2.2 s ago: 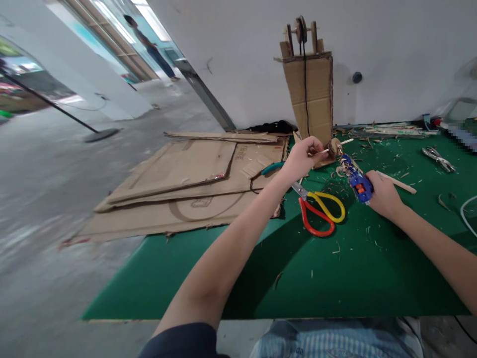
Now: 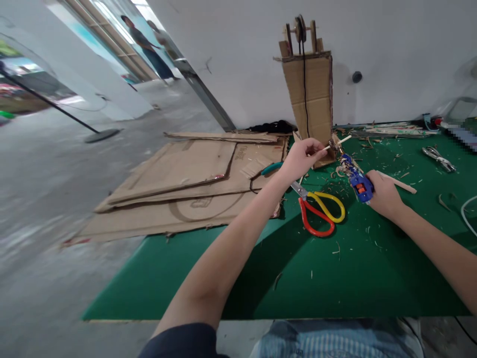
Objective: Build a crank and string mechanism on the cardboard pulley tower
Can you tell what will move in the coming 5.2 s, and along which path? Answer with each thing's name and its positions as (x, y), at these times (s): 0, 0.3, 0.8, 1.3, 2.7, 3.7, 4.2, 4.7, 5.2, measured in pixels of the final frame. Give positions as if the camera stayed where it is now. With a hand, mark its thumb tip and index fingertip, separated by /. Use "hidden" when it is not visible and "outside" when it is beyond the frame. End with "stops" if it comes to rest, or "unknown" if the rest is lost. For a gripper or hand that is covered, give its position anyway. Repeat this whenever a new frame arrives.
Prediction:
wooden stick with cardboard wheel: (334, 145) (334, 147) (335, 147) (322, 131) (308, 110) (359, 143) (405, 109) (390, 140) (387, 143)
blue hot glue gun: (358, 180) (358, 180) (358, 178) (361, 169) (355, 171) (363, 170) stops
left hand: (325, 152)/(323, 154) (326, 154)/(324, 156) (327, 155)/(324, 157) (314, 143)/(312, 145) (302, 129)/(302, 131) (355, 160)/(348, 164) (335, 158)/(336, 156) (306, 157)/(303, 161) (307, 160)/(307, 164)
right hand: (363, 187)/(365, 185) (364, 187)/(365, 185) (361, 185)/(359, 174) (361, 180)/(366, 162) (359, 177)/(362, 168) (338, 184)/(341, 180) (390, 151)/(392, 152) (406, 160)/(407, 162) (403, 162)/(404, 163)

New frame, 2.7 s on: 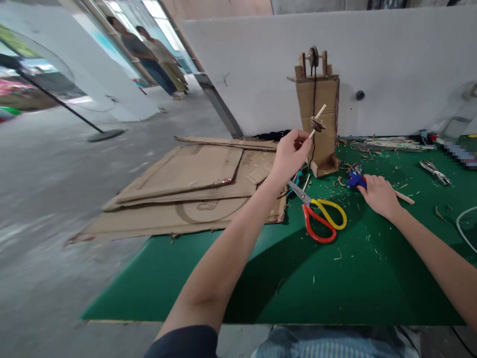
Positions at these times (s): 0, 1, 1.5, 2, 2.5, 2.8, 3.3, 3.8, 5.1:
wooden stick with cardboard wheel: (317, 124) (362, 155) (403, 127) (390, 153) (387, 156) (386, 157) (384, 159) stops
left hand: (311, 141)/(310, 143) (358, 171)/(351, 174) (338, 168)/(340, 166) (311, 166)/(308, 169) (312, 169)/(311, 172) (312, 170)/(311, 173) (312, 172)/(314, 174) (313, 172)/(314, 173) (316, 174)/(316, 176)
right hand: (360, 187)/(364, 178) (341, 192)/(344, 189) (390, 163)/(392, 164) (405, 172)/(406, 174) (402, 174)/(403, 175) (404, 172)/(406, 174) (406, 171)/(407, 172) (406, 171)/(406, 173) (403, 173)/(403, 176)

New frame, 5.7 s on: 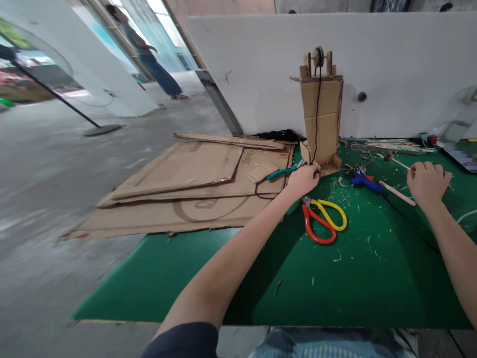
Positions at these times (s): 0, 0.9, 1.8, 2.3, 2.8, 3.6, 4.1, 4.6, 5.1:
wooden stick with cardboard wheel: (388, 156) (383, 160) (374, 138) (338, 113) (258, 93) (277, 97) (283, 113) (279, 119) (278, 119)
left hand: (316, 175)/(317, 175) (317, 175)/(317, 176) (368, 177)/(365, 174) (342, 150)/(341, 153) (278, 118)/(281, 123) (292, 116)/(292, 123) (299, 132)/(298, 133) (303, 135)/(303, 138) (302, 136)/(304, 142)
right hand: (412, 170)/(412, 171) (404, 171)/(405, 171) (362, 176)/(359, 174) (352, 188)/(348, 183) (318, 185)/(315, 177) (312, 192)/(313, 185) stops

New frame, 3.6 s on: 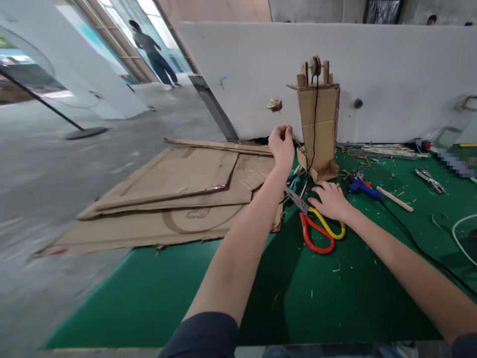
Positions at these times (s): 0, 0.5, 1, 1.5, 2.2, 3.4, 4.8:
wooden stick with cardboard wheel: (274, 104) (281, 120) (276, 126) (275, 126) (289, 112) (294, 111) (295, 111)
left hand: (290, 123)/(290, 129) (296, 138)/(296, 140) (300, 141)/(301, 145) (299, 142)/(301, 148) (304, 137)/(302, 145) (304, 141)/(303, 145) (298, 174)/(298, 176)
right hand: (310, 199)/(311, 191) (308, 199)/(310, 193) (308, 200)/(310, 194) (309, 198)/(310, 194) (309, 199)/(311, 195) (309, 201)/(312, 199) (317, 230)/(318, 212)

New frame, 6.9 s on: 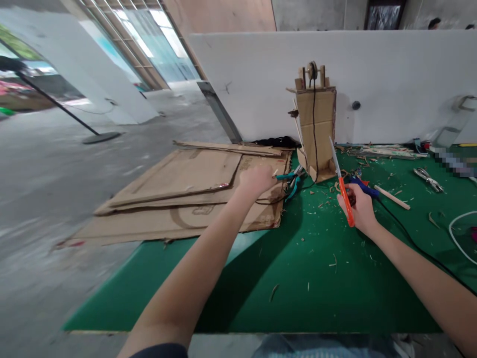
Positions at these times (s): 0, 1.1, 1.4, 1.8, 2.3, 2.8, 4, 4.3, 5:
red and yellow scissors: (343, 190) (405, 177) (402, 180) (407, 184) stops
black string: (314, 134) (312, 134) (296, 129) (303, 131) (302, 132) (303, 132) (303, 132) (303, 131) (306, 135)
left hand: (276, 179)/(271, 179) (311, 173)/(312, 175) (290, 166)/(284, 170) (309, 169)/(308, 166) (311, 178)/(313, 168) (312, 178)/(313, 169) (316, 180)/(316, 173) (319, 181)/(318, 180) (324, 190)/(322, 187)
right hand: (338, 198)/(341, 190) (404, 181)/(413, 178) (402, 183)/(410, 183) (357, 177)/(352, 174) (333, 184)/(330, 183) (331, 182)/(328, 181) (325, 196)/(325, 190) (330, 194)/(330, 192) (332, 175)/(332, 175)

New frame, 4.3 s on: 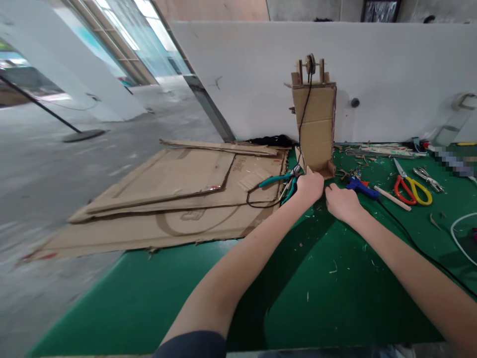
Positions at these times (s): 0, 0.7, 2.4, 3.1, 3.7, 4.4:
left hand: (317, 182)/(315, 181) (322, 192)/(320, 188) (315, 185)/(317, 185) stops
right hand: (329, 196)/(328, 194) (330, 175)/(330, 176) (326, 174)/(328, 174) (328, 176)/(327, 176) (374, 188)/(376, 182) (361, 180)/(359, 175)

